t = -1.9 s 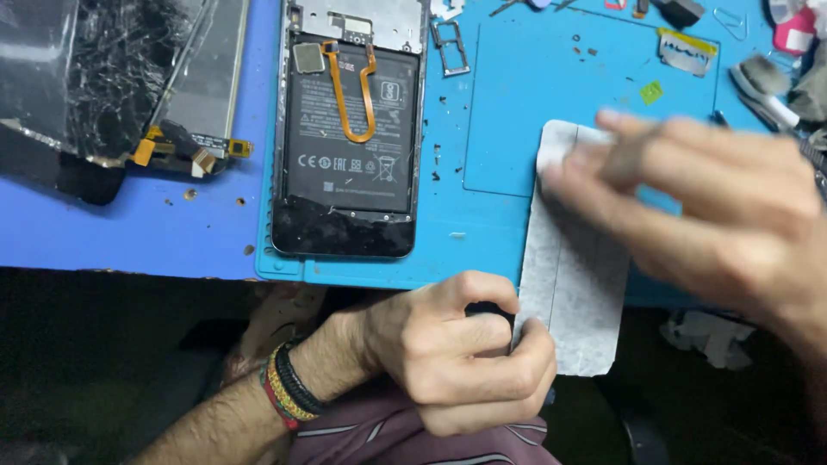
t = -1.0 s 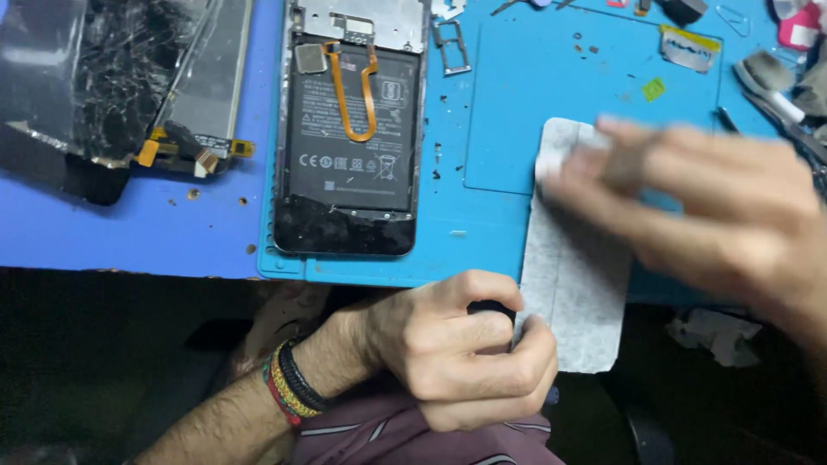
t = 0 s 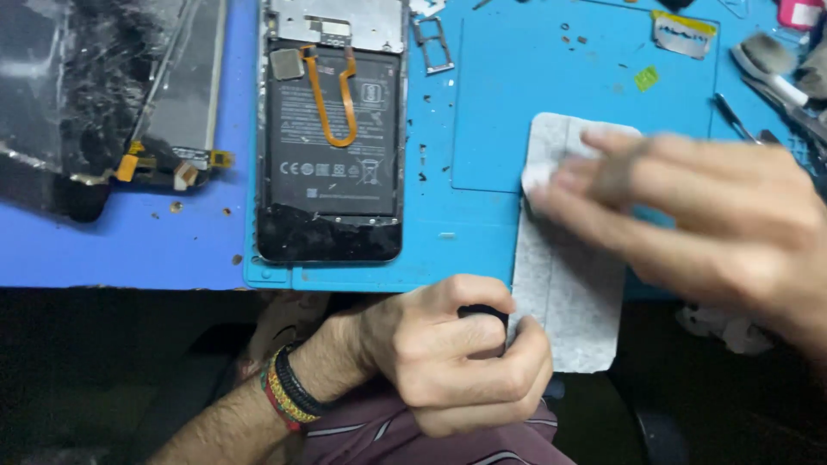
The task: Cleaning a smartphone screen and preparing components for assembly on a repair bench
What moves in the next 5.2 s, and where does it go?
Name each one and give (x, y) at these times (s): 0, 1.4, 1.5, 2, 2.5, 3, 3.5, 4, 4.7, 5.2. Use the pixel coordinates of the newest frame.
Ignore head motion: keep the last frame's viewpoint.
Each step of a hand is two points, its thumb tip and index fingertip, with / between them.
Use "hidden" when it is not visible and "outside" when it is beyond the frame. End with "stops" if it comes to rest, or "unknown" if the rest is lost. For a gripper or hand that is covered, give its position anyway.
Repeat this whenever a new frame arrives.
small white plastic pick: (538, 178) (552, 128) (579, 173) (553, 126) (541, 263) (572, 182) (556, 263) (619, 159) (638, 155) (611, 307)
left hand: (533, 373)/(537, 360) (539, 375)/(536, 364) (538, 371)/(537, 363) (537, 371)/(540, 361) (542, 359)/(539, 356) (549, 353)/(533, 358) (551, 358)/(537, 359) (551, 359)/(543, 355) (552, 360)/(541, 355) (558, 356)/(543, 357)
right hand: (583, 216)/(536, 192) (607, 151)/(557, 145) (648, 188)/(575, 175) (618, 146)/(561, 145) (608, 325)/(540, 266) (610, 260)/(565, 222) (609, 298)/(564, 255) (656, 237)/(606, 192) (654, 229)/(626, 192) (643, 351)/(614, 304)

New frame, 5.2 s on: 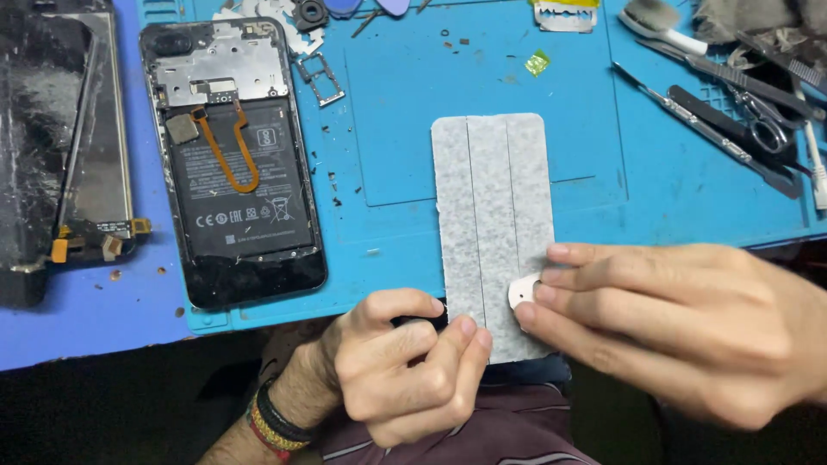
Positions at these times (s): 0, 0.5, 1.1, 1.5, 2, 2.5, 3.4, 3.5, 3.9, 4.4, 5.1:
phone display panel with taped face and silver back: (495, 238) (499, 237) (499, 238) (500, 239) (500, 243) (507, 225) (499, 235) (502, 236) (510, 251) (514, 255) (517, 254)
small white plastic pick: (522, 292) (535, 195) (530, 298) (525, 273) (538, 147) (485, 286) (452, 259) (476, 314) (471, 242) (482, 277) (477, 247)
left hand: (485, 347)/(481, 349) (483, 345)/(482, 346) (487, 350)/(486, 351) (487, 347)/(486, 348) (489, 353)/(485, 351) (470, 342)/(487, 336) (469, 324)/(469, 316) (470, 328)/(476, 314) (474, 341)/(483, 342) (486, 343)/(479, 352) (492, 368)/(494, 361)
right hand: (557, 329)/(523, 289) (585, 250)/(535, 219) (579, 330)/(535, 292) (575, 303)/(525, 260) (563, 216)/(534, 183) (552, 334)/(477, 269) (501, 329)/(446, 279) (536, 356)/(464, 295) (542, 300)/(469, 255) (547, 338)/(483, 291) (536, 306)/(482, 273)

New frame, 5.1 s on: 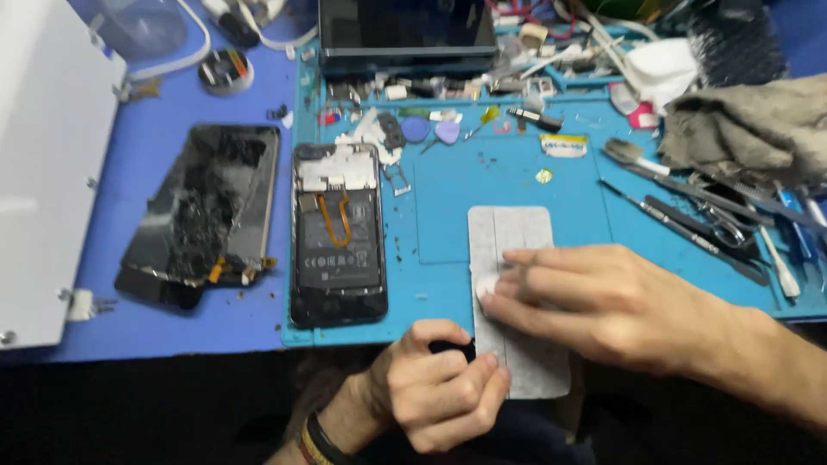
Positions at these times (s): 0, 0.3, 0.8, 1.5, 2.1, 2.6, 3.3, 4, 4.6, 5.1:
phone display panel with taped face and silver back: (517, 300) (507, 295) (493, 292) (498, 294) (504, 293) (506, 290) (515, 292) (519, 293) (514, 294) (521, 299)
small white plastic pick: (487, 287) (474, 245) (457, 292) (463, 253) (491, 306) (504, 257) (530, 245) (533, 288) (536, 224) (567, 306)
left hand: (498, 381)/(501, 383) (492, 380)/(495, 379) (479, 376)/(482, 384) (484, 375)/(486, 383) (491, 374)/(493, 381) (486, 376)/(498, 377) (504, 375)/(505, 380) (508, 375)/(507, 382) (499, 376)/(504, 380) (509, 377)/(511, 385)
right hand: (527, 329)/(490, 305) (514, 281)/(475, 262) (502, 315)/(461, 294) (497, 268)/(466, 259) (534, 326)/(492, 292) (537, 294)/(512, 278) (552, 284)/(533, 266) (562, 326)/(536, 298) (572, 270)/(539, 246) (593, 341)/(564, 314)

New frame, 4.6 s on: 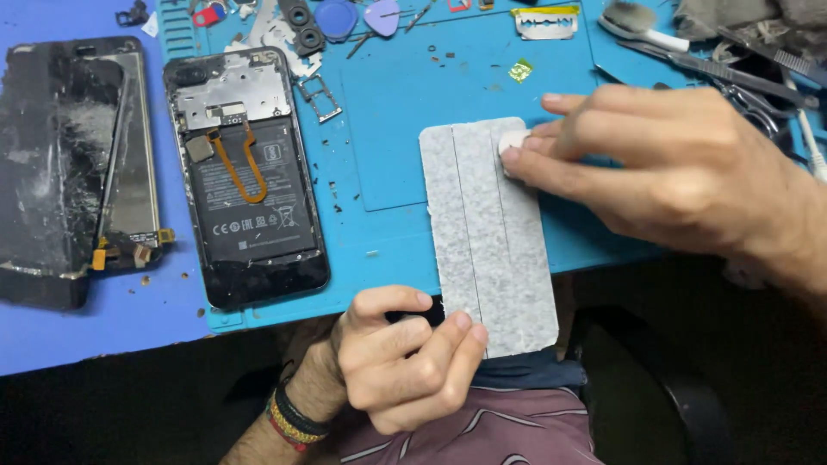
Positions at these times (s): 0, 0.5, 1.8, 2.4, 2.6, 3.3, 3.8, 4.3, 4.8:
phone display panel with taped face and silver back: (488, 239) (498, 242) (439, 73) (469, 77) (484, 84) (528, 134) (528, 146) (511, 164) (516, 164)
small white plastic pick: (512, 143) (554, 253) hidden hidden hidden hidden hidden hidden hidden
left hand: (473, 343)/(480, 342) (485, 340)/(490, 346) (350, 135)/(277, 61) (428, 210)/(308, 109) (442, 230)/(333, 122) (500, 267)/(409, 171) (509, 311)/(406, 166) (492, 339)/(382, 195) (499, 335)/(390, 185)
right hand: (561, 203)/(517, 175) (588, 295)/(551, 264) (634, 128)/(639, 92) (642, 126)/(650, 85) (675, 151)/(689, 81) (615, 160)/(550, 150) (655, 146)/(609, 138) (645, 166)/(569, 144) (651, 174)/(579, 160)

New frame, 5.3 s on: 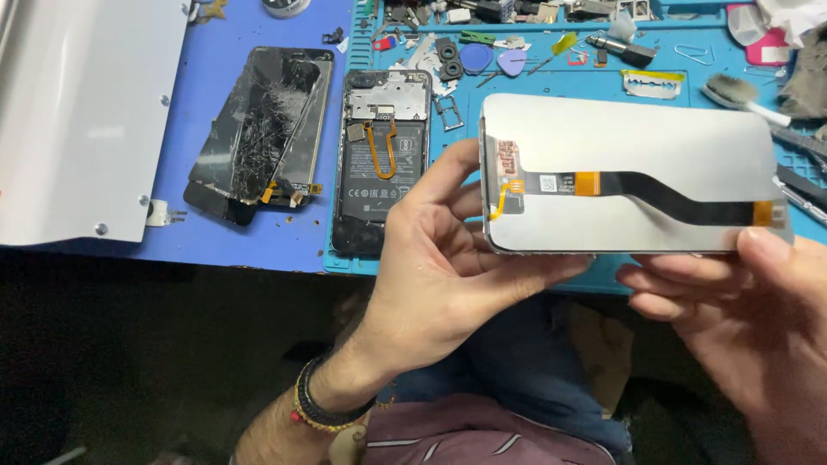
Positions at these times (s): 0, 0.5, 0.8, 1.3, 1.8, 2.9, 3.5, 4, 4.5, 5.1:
phone display panel with taped face and silver back: (631, 177) (632, 180) (630, 181) (632, 212) (681, 204) (631, 194) (616, 243) (562, 273) (599, 228) (574, 233)
flat black metal pry tool with holes: hidden hidden hidden hidden hidden hidden hidden (704, 183) (766, 166) (763, 187)
white cleaning cloth: (801, 15) (801, 15) (801, 15) (801, 15) (801, 15) (801, 15) (801, 15) (801, 15) (801, 15) outside
left hand: (575, 276)/(531, 160) (578, 282)/(520, 161) (579, 280)/(524, 164) (540, 212)/(545, 185) (609, 310)/(579, 224) (594, 275)/(587, 254) (600, 284)/(619, 290) (568, 319)/(570, 298) (613, 280)/(648, 275) (613, 393)/(637, 357)
right hand: (747, 246)/(669, 244) (765, 257)/(716, 244) (747, 260)/(670, 259) (603, 359)/(566, 311) (787, 177)/(786, 177) (732, 202)/(723, 185) (685, 189)/(669, 170) (694, 209)/(709, 159) (802, 198)/(784, 167) (752, 238)/(739, 191)

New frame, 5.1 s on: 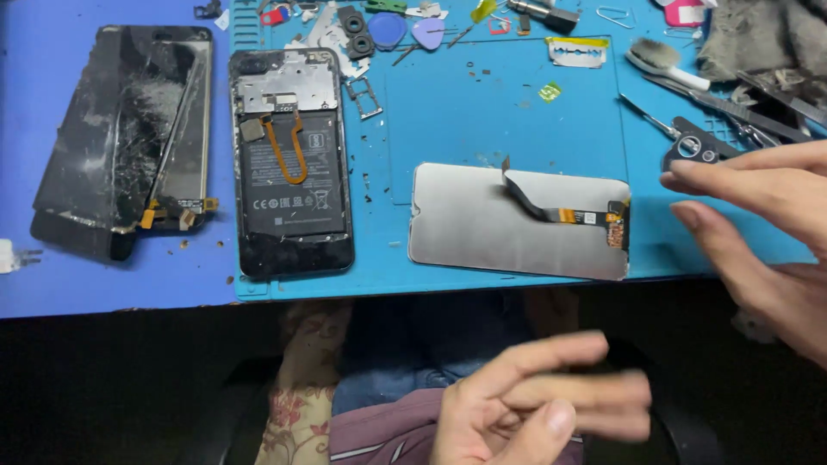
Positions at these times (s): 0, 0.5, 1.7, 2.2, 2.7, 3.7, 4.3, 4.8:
white cleaning cloth: outside outside (284, 328) outside outside outside outside (46, 261)
clear plastic spray bottle: outside outside outside outside hidden (150, 426) outside outside
left hand: (571, 406)/(590, 354) (431, 349)/(445, 338) (274, 388)/(210, 226) outside outside outside (13, 366)/outside (76, 327)/outside
right hand: (689, 212)/(673, 164) outside (267, 360)/(245, 328) outside unknown

